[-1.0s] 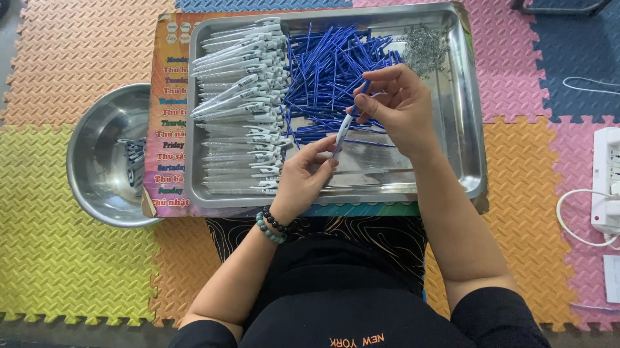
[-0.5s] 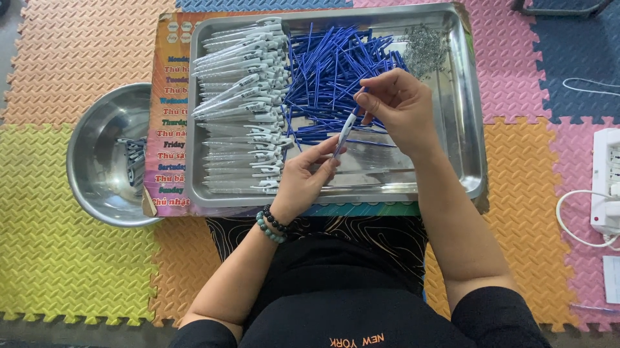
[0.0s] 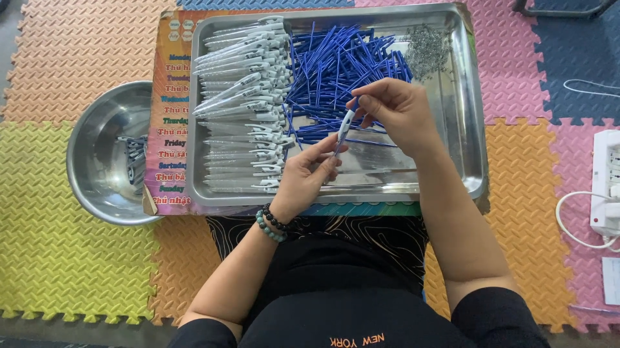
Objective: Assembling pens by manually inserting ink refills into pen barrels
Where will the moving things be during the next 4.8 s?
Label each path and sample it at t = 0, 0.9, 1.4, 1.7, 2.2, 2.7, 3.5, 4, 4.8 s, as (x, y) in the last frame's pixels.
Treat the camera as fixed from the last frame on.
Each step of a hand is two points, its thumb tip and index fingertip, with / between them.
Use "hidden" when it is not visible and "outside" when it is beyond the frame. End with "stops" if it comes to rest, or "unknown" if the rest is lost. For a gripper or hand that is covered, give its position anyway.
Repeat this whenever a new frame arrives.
clear pen barrel with white clip: (342, 132) (342, 135) (344, 138) (344, 136) (344, 134) (341, 131) (189, 147) (112, 155) hidden
left hand: (334, 159)/(336, 132) (335, 160)/(337, 133) (337, 162)/(341, 134) (336, 162)/(340, 133) (335, 162)/(339, 134) (336, 163)/(336, 132) (246, 151)/(229, 123) (112, 160)/(99, 149) (265, 143)/(267, 134)
right hand: (360, 97)/(355, 92) (354, 107)/(355, 108) (355, 109)/(361, 113) (356, 110)/(354, 111) (359, 110)/(352, 109) (427, 59)/(427, 57) (420, 85)/(428, 87) (429, 84)/(427, 65) (387, 82)/(391, 75)

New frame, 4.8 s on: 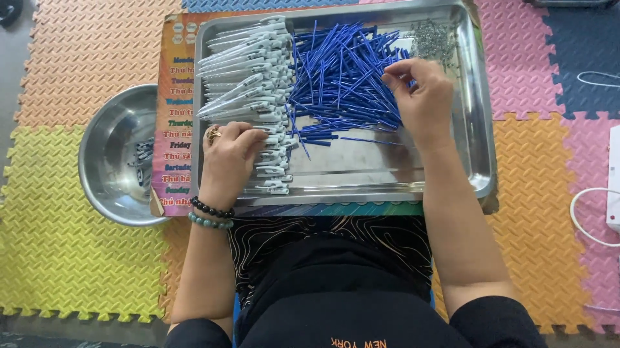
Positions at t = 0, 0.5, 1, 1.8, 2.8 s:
clear pen barrel with white clip: hidden (336, 135) (338, 137) (324, 141) (349, 146)
blue ink refill: (370, 141) (370, 141) (370, 141) (365, 139) (379, 93)
small metal spring: (384, 73) (353, 97) (345, 108) hidden hidden
left hand: (263, 145)/(264, 136) (343, 138)/(338, 110) (343, 142)/(339, 111) (327, 148)/(319, 113) (344, 172)/(348, 137)
right hand: (384, 78)/(388, 71) (355, 97)/(363, 88) (345, 107)/(351, 102) (354, 143)/(353, 138) (405, 66)/(423, 40)

